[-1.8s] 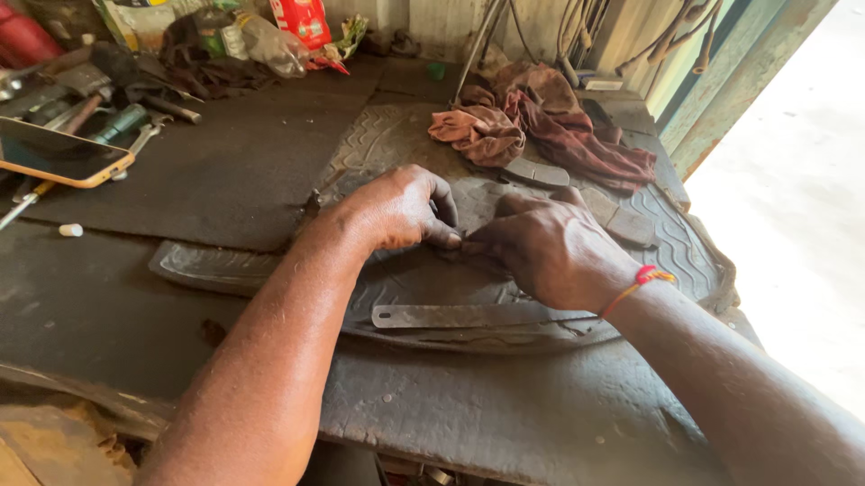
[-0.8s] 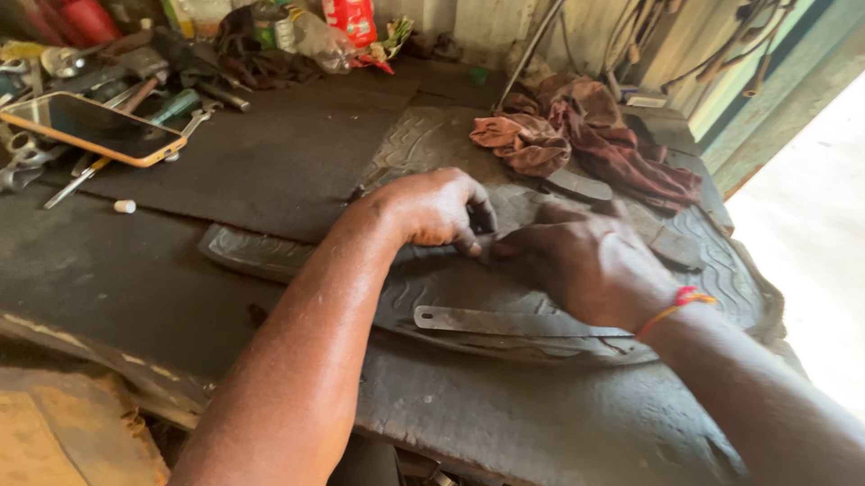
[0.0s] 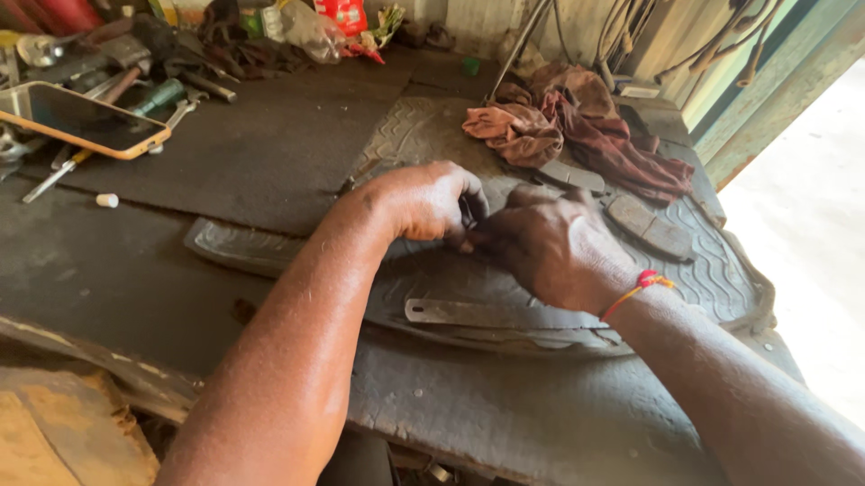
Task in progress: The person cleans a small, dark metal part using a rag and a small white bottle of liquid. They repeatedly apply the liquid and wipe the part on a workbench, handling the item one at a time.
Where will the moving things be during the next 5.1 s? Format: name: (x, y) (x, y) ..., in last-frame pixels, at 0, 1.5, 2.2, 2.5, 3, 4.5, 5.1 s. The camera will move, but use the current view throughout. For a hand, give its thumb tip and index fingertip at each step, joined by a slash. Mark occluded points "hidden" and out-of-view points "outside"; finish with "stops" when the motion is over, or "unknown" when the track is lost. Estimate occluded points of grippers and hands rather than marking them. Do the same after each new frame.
thin dark metal brake pad shim: hidden (517, 257) (510, 261) (497, 265) (494, 266) (495, 268) (518, 239)
small dark scrap of abrasive cloth: (477, 247) (541, 202) (501, 231) (505, 243) (489, 228) (488, 232) (580, 173)
left hand: (463, 252)/(479, 224) (478, 245)/(510, 222) (483, 245)/(487, 213) (483, 243)/(493, 209) (477, 245)/(486, 214) (479, 248)/(490, 218) (484, 247)/(459, 216)
right hand: (485, 251)/(476, 236) (567, 215)/(563, 206) (530, 237)/(501, 223) (524, 263)/(502, 241) (529, 240)/(490, 227) (503, 258)/(482, 225) (596, 187)/(597, 178)

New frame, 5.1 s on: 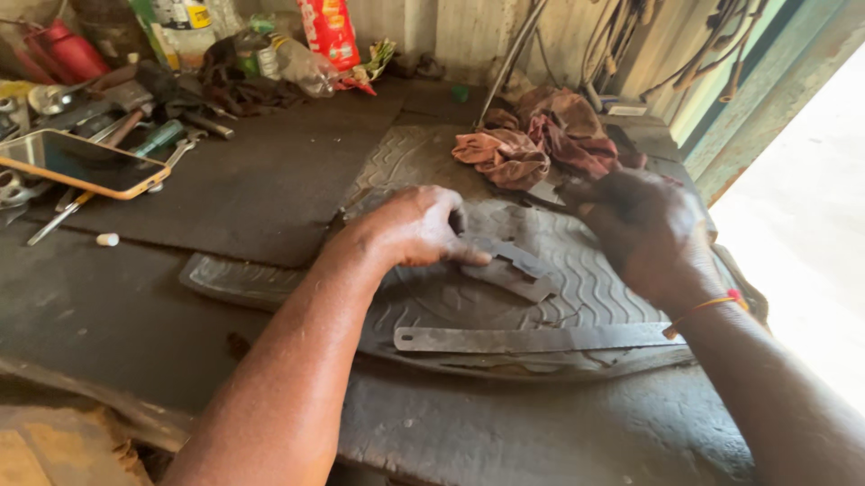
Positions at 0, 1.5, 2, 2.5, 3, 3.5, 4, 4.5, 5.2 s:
thin dark metal brake pad shim: (511, 261) (484, 237) (476, 233) (475, 229) (489, 240) (492, 262) (505, 266) (506, 260) (501, 259)
small dark scrap of abrasive cloth: (568, 194) (478, 264) (474, 262) (470, 260) (484, 260) (517, 271) (536, 286) (579, 245) (578, 257)
left hand: (477, 271)/(452, 240) (469, 279)/(469, 221) (469, 277)/(471, 222) (467, 274)/(469, 223) (468, 273)/(475, 244) stops
right hand: (584, 208)/(585, 198) (491, 281)/(475, 267) (477, 275)/(471, 261) (482, 270)/(468, 257) (504, 271)/(480, 252) (543, 280)/(508, 263) (562, 301)/(534, 289) (608, 260)/(592, 242) (610, 270)/(592, 256)

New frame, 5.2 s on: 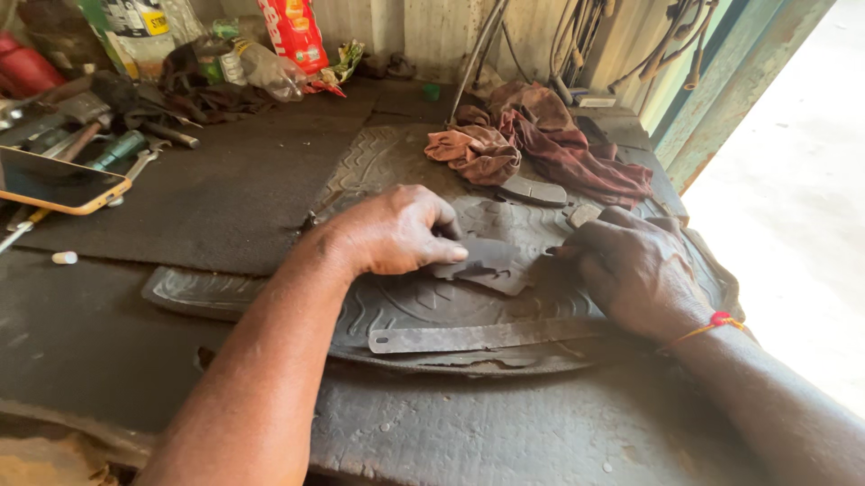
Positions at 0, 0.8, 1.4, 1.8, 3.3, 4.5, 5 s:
thin dark metal brake pad shim: (478, 258) (474, 272) (465, 275) (462, 283) (460, 274) (454, 250) (472, 264)
small dark scrap of abrasive cloth: (556, 252) (560, 234) (492, 269) (480, 282) (515, 262) (557, 243) (554, 247)
left hand: (458, 260)/(453, 246) (460, 276)/(455, 251) (464, 261)/(451, 249) (463, 264)/(450, 248) (462, 261)/(449, 251) (467, 228)/(450, 221) (491, 267)/(489, 250)
right hand: (588, 263)/(570, 250) (590, 238)/(576, 230) (519, 267)/(491, 255) (519, 280)/(458, 270) (542, 283)/(509, 257) (587, 243)/(572, 233) (586, 249)/(568, 239)

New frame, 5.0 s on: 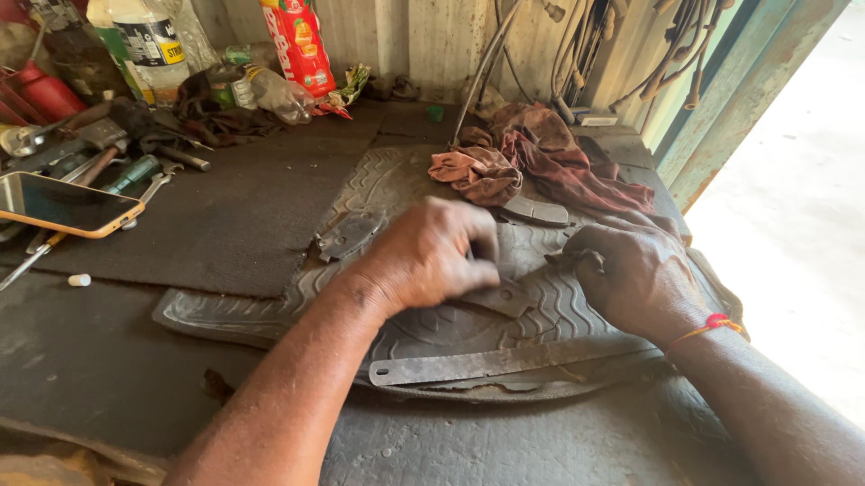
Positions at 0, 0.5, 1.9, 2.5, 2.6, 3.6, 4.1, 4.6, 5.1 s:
thin dark metal brake pad shim: (475, 276) (491, 289) (484, 284) (474, 286) (463, 291) (463, 290) (472, 290) stops
small dark scrap of abrasive cloth: (556, 259) (569, 231) (488, 297) (493, 301) (479, 304) (482, 306) (500, 295) (493, 299) (487, 297)
left hand: (494, 280)/(491, 262) (458, 319)/(477, 259) (458, 289)/(475, 268) (451, 284)/(459, 266) (453, 285)/(459, 267) (458, 281)/(464, 266) stops
right hand: (586, 262)/(569, 252) (602, 237)/(581, 225) (538, 317)/(486, 299) (499, 347)/(479, 298) (488, 348)/(471, 298) (494, 355)/(478, 298) (506, 341)/(495, 281) (507, 368)/(489, 295) (495, 361)/(480, 286)

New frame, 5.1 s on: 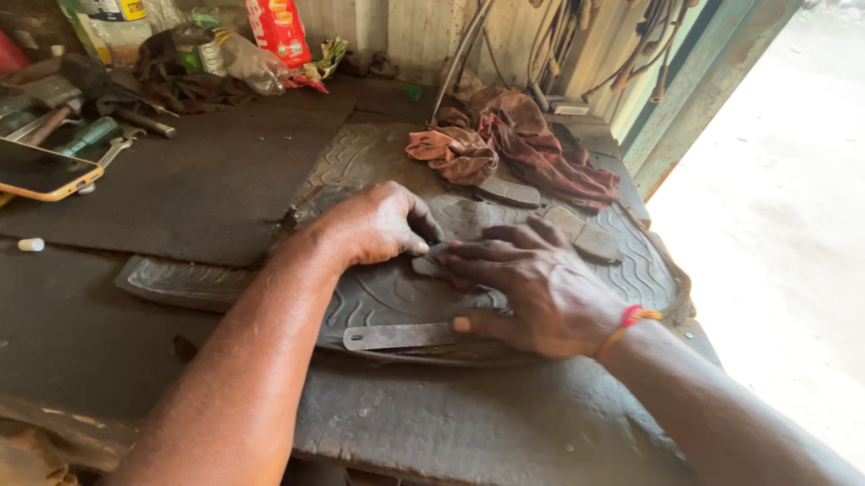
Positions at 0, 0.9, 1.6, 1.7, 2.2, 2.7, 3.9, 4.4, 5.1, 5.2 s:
thin dark metal brake pad shim: (435, 261) (446, 261) (503, 263) (504, 263) (472, 249) (488, 273) (462, 271) (426, 272) (438, 267) (449, 269)
small dark scrap of abrasive cloth: (451, 267) (474, 277) (534, 252) (533, 251) (534, 250) (531, 251) (490, 262) (431, 284) (449, 289) (481, 289)
left hand: (423, 254)/(435, 238) (422, 253)/(431, 239) (509, 291)/(507, 254) (508, 292)/(507, 253) (488, 223)/(479, 208) (503, 264)/(500, 247) (421, 276)/(434, 248) (417, 268)/(415, 250) stops
right hand: (459, 326)/(445, 257) (489, 314)/(467, 272) (540, 254)/(546, 246) (538, 255)/(543, 244) (542, 255)/(546, 243) (540, 258)/(545, 246) (496, 268)/(486, 253) (447, 333)/(426, 277) (462, 332)/(445, 278) (496, 327)/(474, 280)

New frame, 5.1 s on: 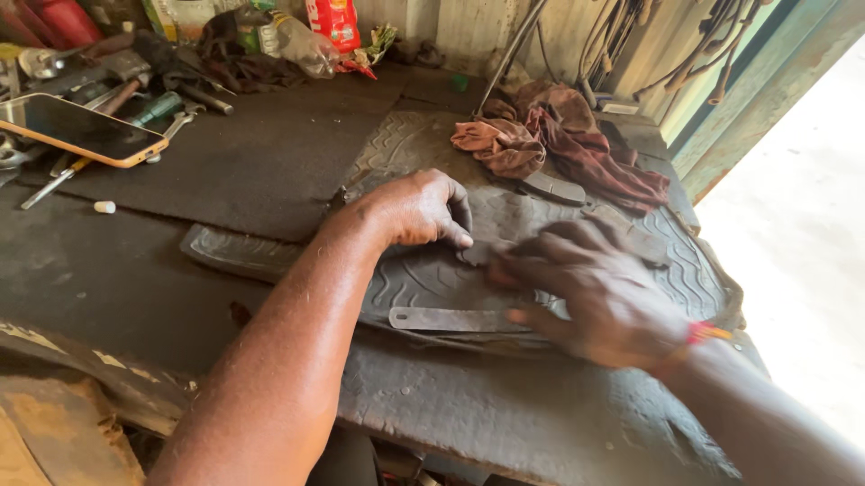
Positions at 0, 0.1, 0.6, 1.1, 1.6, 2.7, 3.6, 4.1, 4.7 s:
thin dark metal brake pad shim: (484, 252) (494, 255) (515, 257) (502, 254) (510, 259) (511, 244) (513, 256) (514, 259) (501, 259)
small dark scrap of abrasive cloth: (500, 273) (531, 276) (540, 268) (572, 248) (574, 249) (576, 247) (578, 248) (565, 242) (505, 260)
left hand: (466, 247)/(461, 233) (464, 246)/(459, 232) (494, 276)/(499, 244) (466, 242)/(464, 224) (483, 266)/(485, 239) (495, 250)/(499, 222) (480, 279)/(500, 239) (485, 269)/(498, 239) (482, 271)/(498, 243)
right hand: (510, 315)/(496, 261) (543, 315)/(524, 267) (547, 288)/(547, 265) (591, 255)/(589, 245) (589, 255)/(599, 241) (590, 253)/(597, 245) (591, 254)/(597, 244) (577, 249)/(578, 236) (515, 294)/(502, 261)

